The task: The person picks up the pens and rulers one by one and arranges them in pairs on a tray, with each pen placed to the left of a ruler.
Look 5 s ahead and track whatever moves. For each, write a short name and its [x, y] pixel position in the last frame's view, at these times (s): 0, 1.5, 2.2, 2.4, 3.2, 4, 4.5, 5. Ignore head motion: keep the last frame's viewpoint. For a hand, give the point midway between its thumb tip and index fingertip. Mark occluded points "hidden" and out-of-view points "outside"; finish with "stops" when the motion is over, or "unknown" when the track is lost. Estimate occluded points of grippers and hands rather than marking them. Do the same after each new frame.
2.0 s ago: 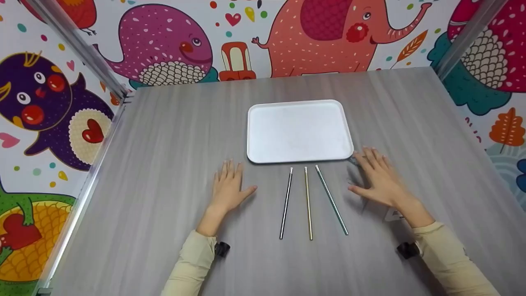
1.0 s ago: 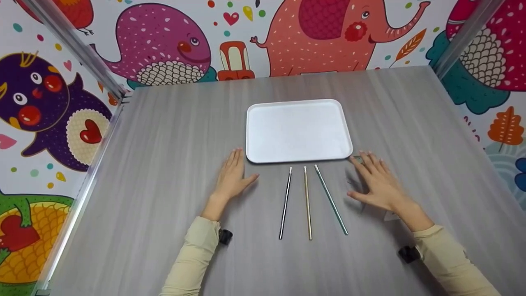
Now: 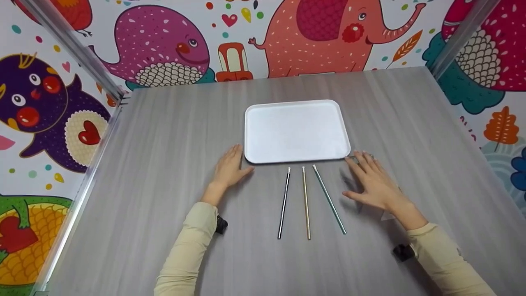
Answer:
right hand: [344, 179] [339, 178] [334, 178] [329, 180] [309, 189] [293, 201] [288, 210] [284, 224]

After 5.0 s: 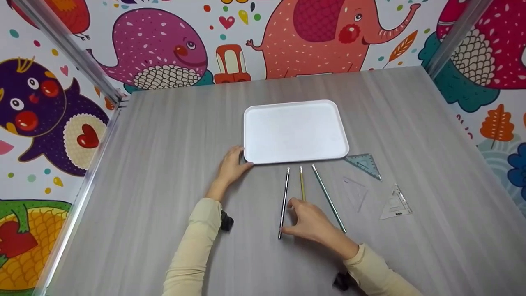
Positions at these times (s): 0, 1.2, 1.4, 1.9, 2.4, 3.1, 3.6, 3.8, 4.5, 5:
dark purple pencil: [284, 203] [284, 204] [284, 203] [280, 201] [279, 203] [282, 202] [281, 199] [281, 196] [280, 178] [278, 173]
right hand: [284, 224] [282, 228] [283, 227] [287, 225] [288, 221] [289, 222] [288, 221] [288, 217] [287, 200] [283, 191]

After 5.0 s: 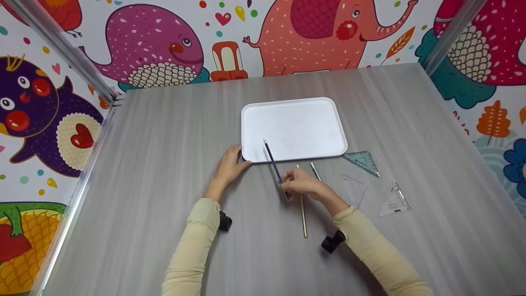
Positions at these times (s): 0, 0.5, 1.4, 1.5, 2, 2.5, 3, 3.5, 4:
dark purple pencil: [277, 171] [274, 160] [270, 152] [272, 152] [272, 149] [269, 145] [266, 141] [260, 137] [256, 135]
right hand: [282, 190] [278, 181] [274, 172] [275, 171] [276, 168] [271, 164] [268, 161] [263, 155] [259, 155]

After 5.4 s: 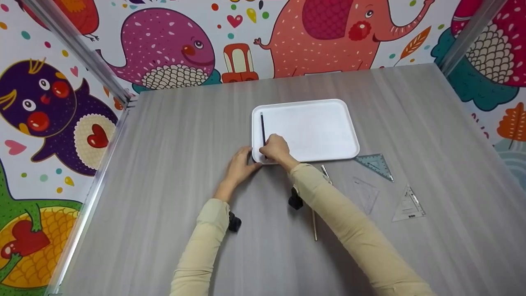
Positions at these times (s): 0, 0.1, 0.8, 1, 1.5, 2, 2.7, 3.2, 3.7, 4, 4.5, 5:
right hand: [265, 155] [263, 155] [264, 153] [263, 153] [265, 151] [267, 150] [259, 152] [268, 164] [280, 175] [295, 177] [311, 178] [331, 182]

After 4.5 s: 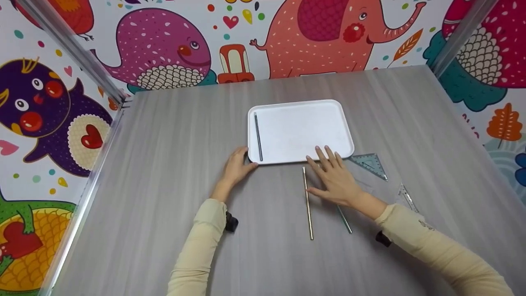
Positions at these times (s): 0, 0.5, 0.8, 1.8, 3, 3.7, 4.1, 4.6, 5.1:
clear pale purple triangle ruler: [365, 187] [365, 187] [365, 187] [365, 187] [360, 192] [360, 195] [359, 192] [350, 188] [339, 182]
right hand: [307, 177] [327, 182] [337, 186] [359, 195] [360, 196] [362, 193] [362, 188] [354, 181] [344, 175]

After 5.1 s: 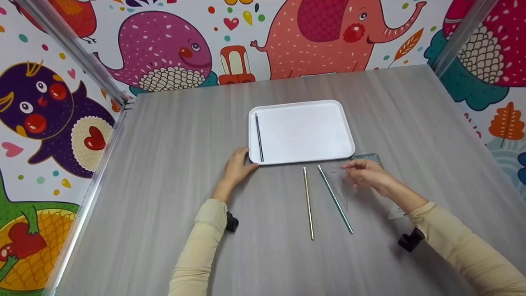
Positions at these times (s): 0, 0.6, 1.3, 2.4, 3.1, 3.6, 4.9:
clear pale purple triangle ruler: [339, 182] [330, 171] [320, 162] [302, 150] [292, 151] [286, 143] [279, 141]
right hand: [345, 175] [334, 165] [324, 159] [308, 147] [298, 148] [295, 140] [286, 139]

